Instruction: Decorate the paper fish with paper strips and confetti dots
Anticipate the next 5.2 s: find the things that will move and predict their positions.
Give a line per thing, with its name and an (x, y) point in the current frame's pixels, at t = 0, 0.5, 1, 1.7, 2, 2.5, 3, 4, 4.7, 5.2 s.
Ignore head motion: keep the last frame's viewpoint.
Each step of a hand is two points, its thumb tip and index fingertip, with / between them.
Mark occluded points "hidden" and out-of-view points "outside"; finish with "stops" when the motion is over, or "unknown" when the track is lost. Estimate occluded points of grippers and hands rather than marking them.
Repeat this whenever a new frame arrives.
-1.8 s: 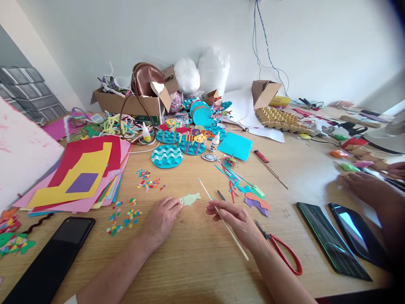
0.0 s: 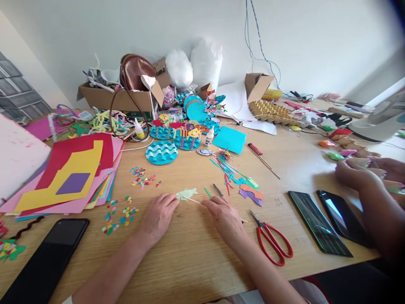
wooden skewer stick: (215, 209) (217, 208) (211, 209) (209, 210) (212, 210) (220, 213) (218, 219) (220, 217) (215, 217) (213, 214)
right hand: (209, 205)/(200, 205) (212, 205)/(202, 203) (205, 205)/(197, 204) (204, 206)/(195, 205) (207, 206)/(198, 205) (214, 208)/(204, 207) (213, 212)/(203, 211) (214, 212)/(204, 210) (210, 212)/(199, 209) (208, 211)/(198, 208)

